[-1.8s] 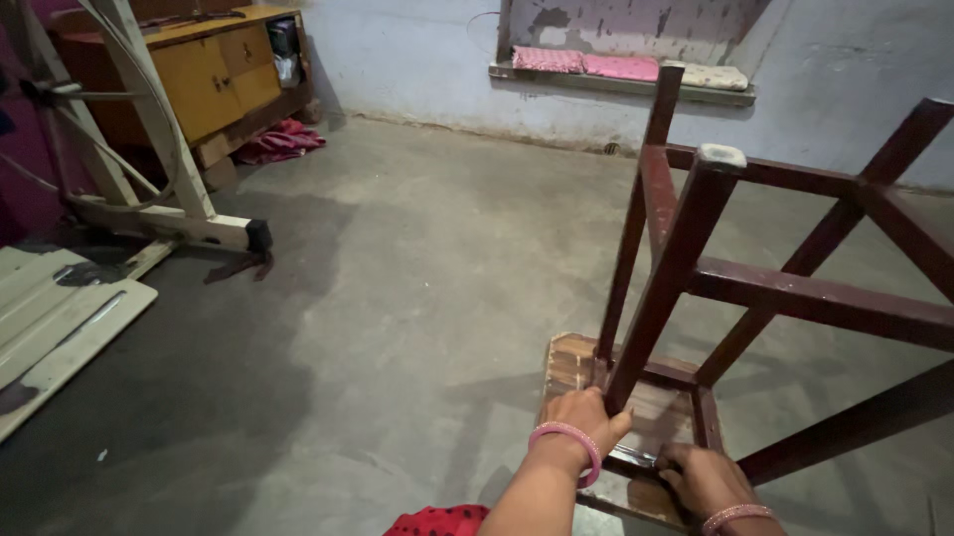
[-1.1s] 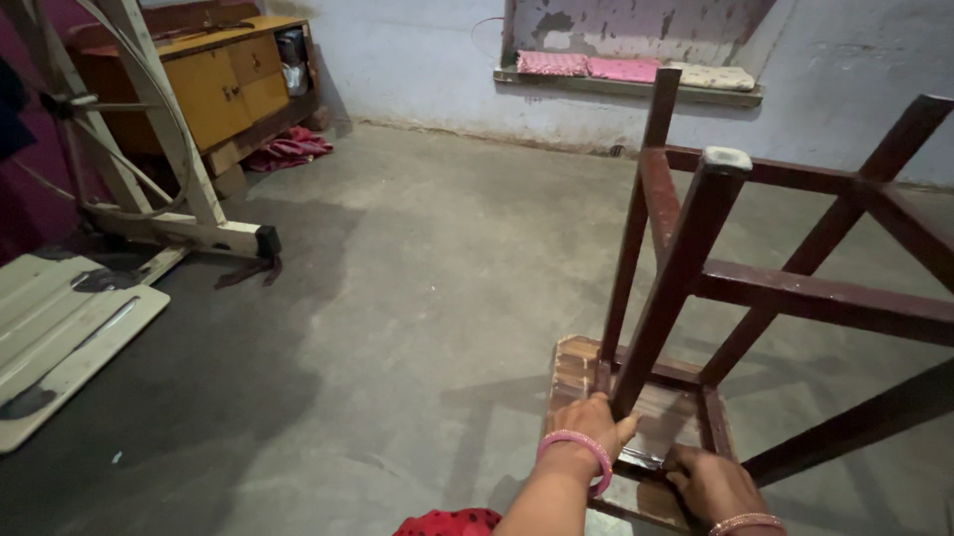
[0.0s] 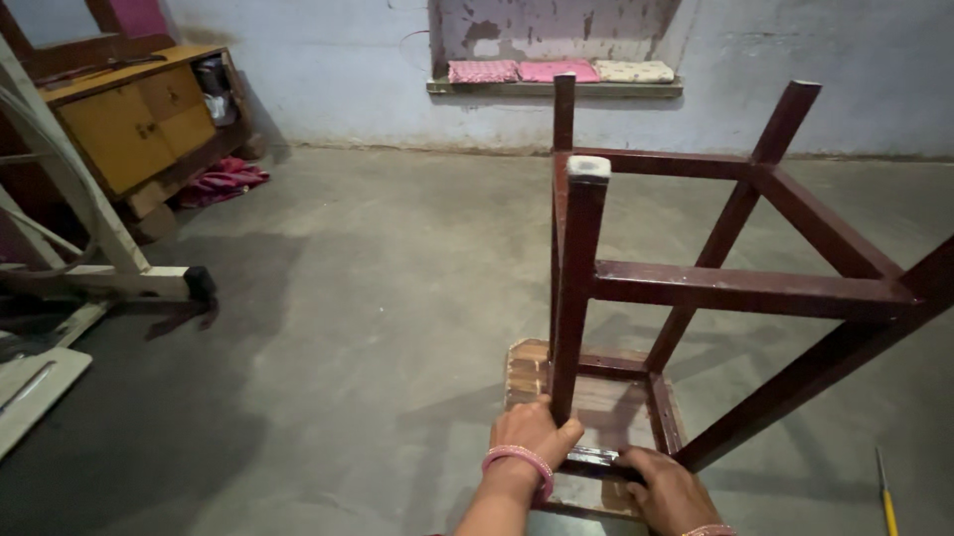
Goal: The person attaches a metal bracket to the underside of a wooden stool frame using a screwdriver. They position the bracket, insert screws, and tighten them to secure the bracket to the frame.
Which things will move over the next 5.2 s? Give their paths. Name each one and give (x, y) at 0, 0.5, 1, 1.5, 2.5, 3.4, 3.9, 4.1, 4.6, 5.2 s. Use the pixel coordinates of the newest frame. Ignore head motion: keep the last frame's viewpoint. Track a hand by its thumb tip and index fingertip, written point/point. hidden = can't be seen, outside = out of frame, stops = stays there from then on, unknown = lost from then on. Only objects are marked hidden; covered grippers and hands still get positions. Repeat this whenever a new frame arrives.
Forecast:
dark red metal stool frame: (678, 290) (674, 291) (671, 280) (674, 267) (670, 267) (678, 266) stops
left hand: (576, 423)/(551, 420) (589, 397)/(576, 393) (578, 381)/(574, 380) (579, 369)/(576, 364) (578, 379)/(572, 366) (581, 379)/(570, 367) (584, 381)/(573, 378) stops
right hand: (629, 492)/(621, 455) (620, 480)/(624, 458) (623, 480)/(622, 466) (628, 467)/(625, 454) stops

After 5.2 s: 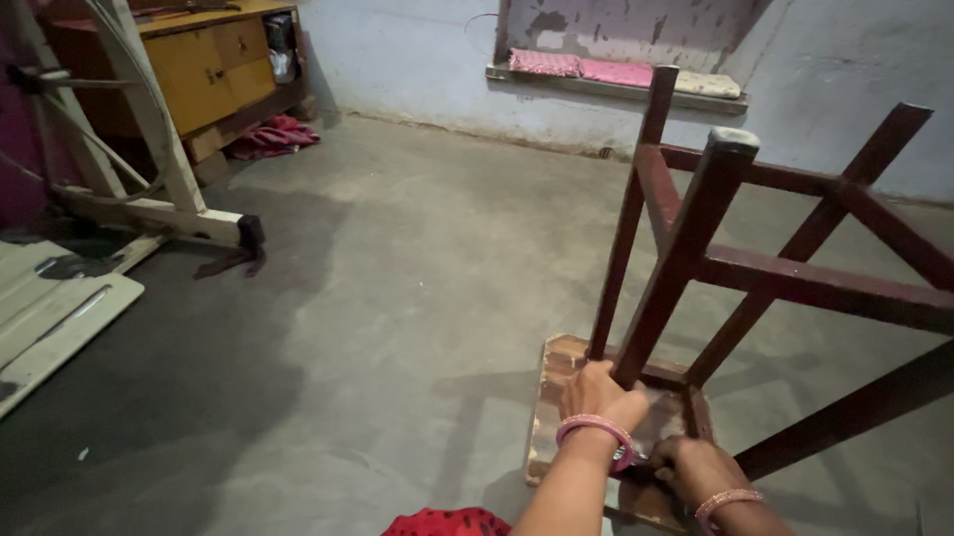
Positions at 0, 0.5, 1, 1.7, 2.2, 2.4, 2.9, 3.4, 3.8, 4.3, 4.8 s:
dark red metal stool frame: (763, 283) (755, 295) (764, 297) (782, 310) stops
green-handled screwdriver: hidden hidden hidden outside outside outside outside (744, 492) (750, 458) (740, 445) (731, 443)
left hand: (638, 387)/(628, 383) (634, 390)/(626, 389) (634, 400)/(621, 400) (633, 438)/(594, 421) (650, 475)/(621, 465) (655, 477)/(634, 458) (623, 469)/(621, 462) (680, 486)/(695, 474) (692, 464)/(691, 455) (670, 455)/(687, 445) (659, 454)/(688, 442)
right hand: (664, 476)/(659, 464) (660, 479)/(652, 465) (665, 480)/(656, 468) outside/(735, 524) outside outside outside (745, 508)/(739, 474) (745, 460)/(755, 420) (730, 436)/(737, 399) (715, 431)/(726, 399)

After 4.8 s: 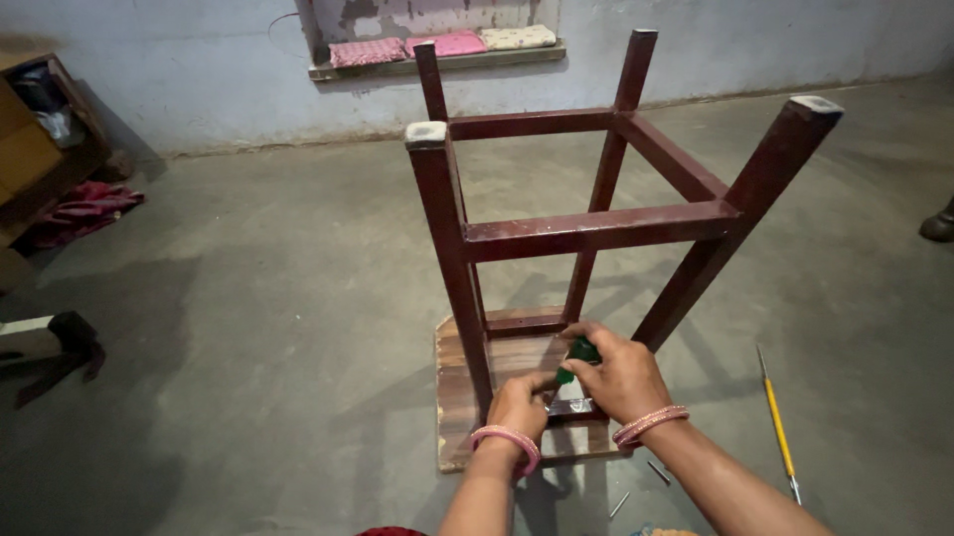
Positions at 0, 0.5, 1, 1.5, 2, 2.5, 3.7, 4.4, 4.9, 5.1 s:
green-handled screwdriver: (568, 372) (565, 374) (562, 373) (561, 375) (563, 377) (549, 366) (555, 366) (556, 366) stops
left hand: (537, 395)/(559, 374) (534, 399)/(556, 376) (534, 397)/(556, 376) (532, 397)/(553, 375) (547, 392)/(551, 373) (561, 385)/(540, 362) (556, 374)/(550, 352) (573, 379)/(552, 358) stops
right hand: (565, 362)/(568, 329) (564, 364)/(568, 332) (561, 363)/(565, 330) (559, 362)/(562, 332) (550, 364)/(584, 340) (530, 362)/(575, 356) (561, 348)/(575, 324) (552, 349)/(577, 328) stops

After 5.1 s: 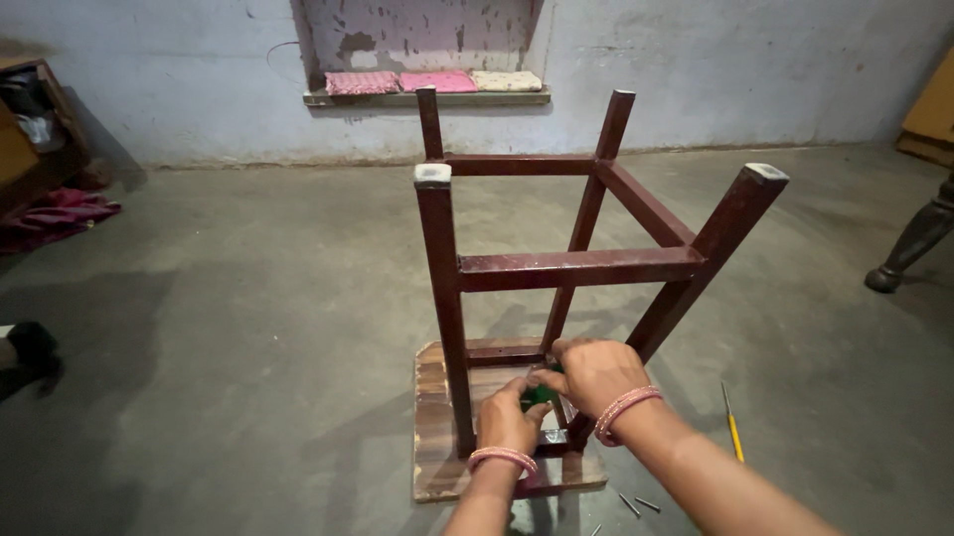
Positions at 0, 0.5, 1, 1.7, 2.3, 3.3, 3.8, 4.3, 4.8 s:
right hand: (535, 378)/(563, 360) (548, 381)/(547, 360) (539, 372)/(564, 362) (523, 375)/(562, 372) (548, 384)/(543, 364) (540, 375)/(572, 365) (525, 381)/(563, 385) (541, 391)/(536, 367) (534, 383)/(545, 365)

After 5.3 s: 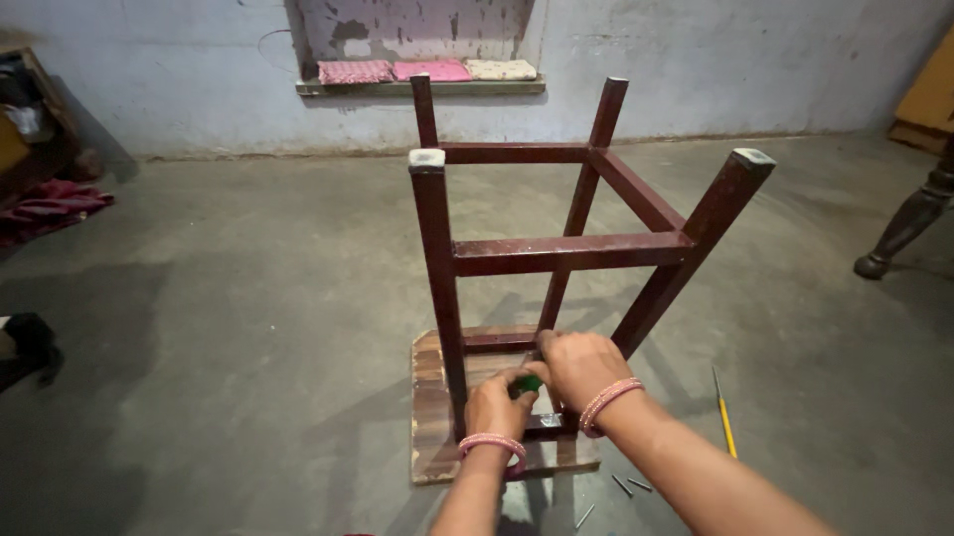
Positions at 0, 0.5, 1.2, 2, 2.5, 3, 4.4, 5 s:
left hand: (535, 397)/(527, 373) (531, 393)/(524, 376) (493, 364)/(475, 376) (485, 326)/(478, 338) stops
right hand: (530, 368)/(554, 353) (510, 367)/(536, 356) (536, 386)/(522, 369) (522, 385)/(522, 372) (520, 390)/(534, 369) (543, 392)/(534, 382) (548, 376)/(521, 364) (518, 377)/(542, 359)

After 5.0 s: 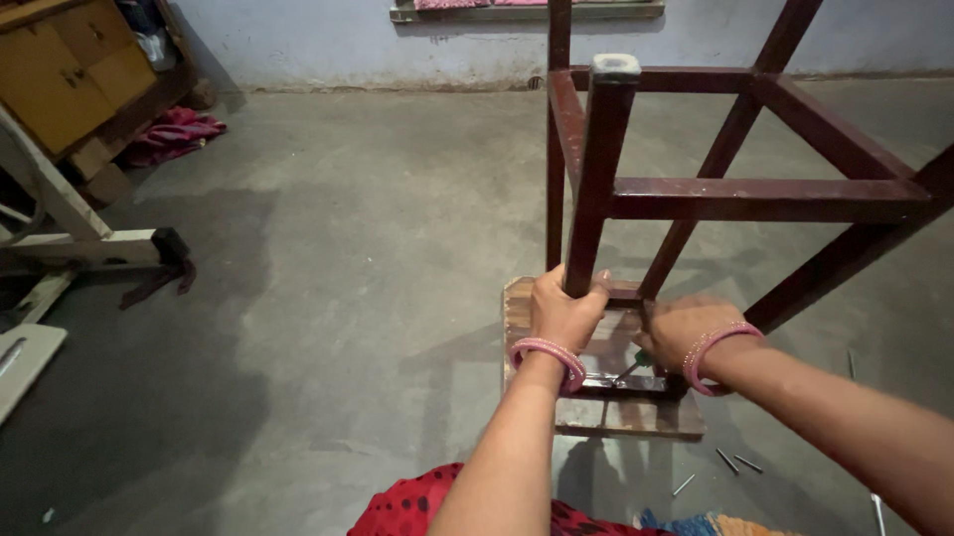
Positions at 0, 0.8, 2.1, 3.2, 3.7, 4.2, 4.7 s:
right hand: (634, 339)/(660, 323) (664, 344)/(651, 312) (645, 352)/(659, 324) (656, 340)/(636, 335) (646, 355)/(667, 329) (681, 358)/(666, 351) (641, 353)/(655, 339)

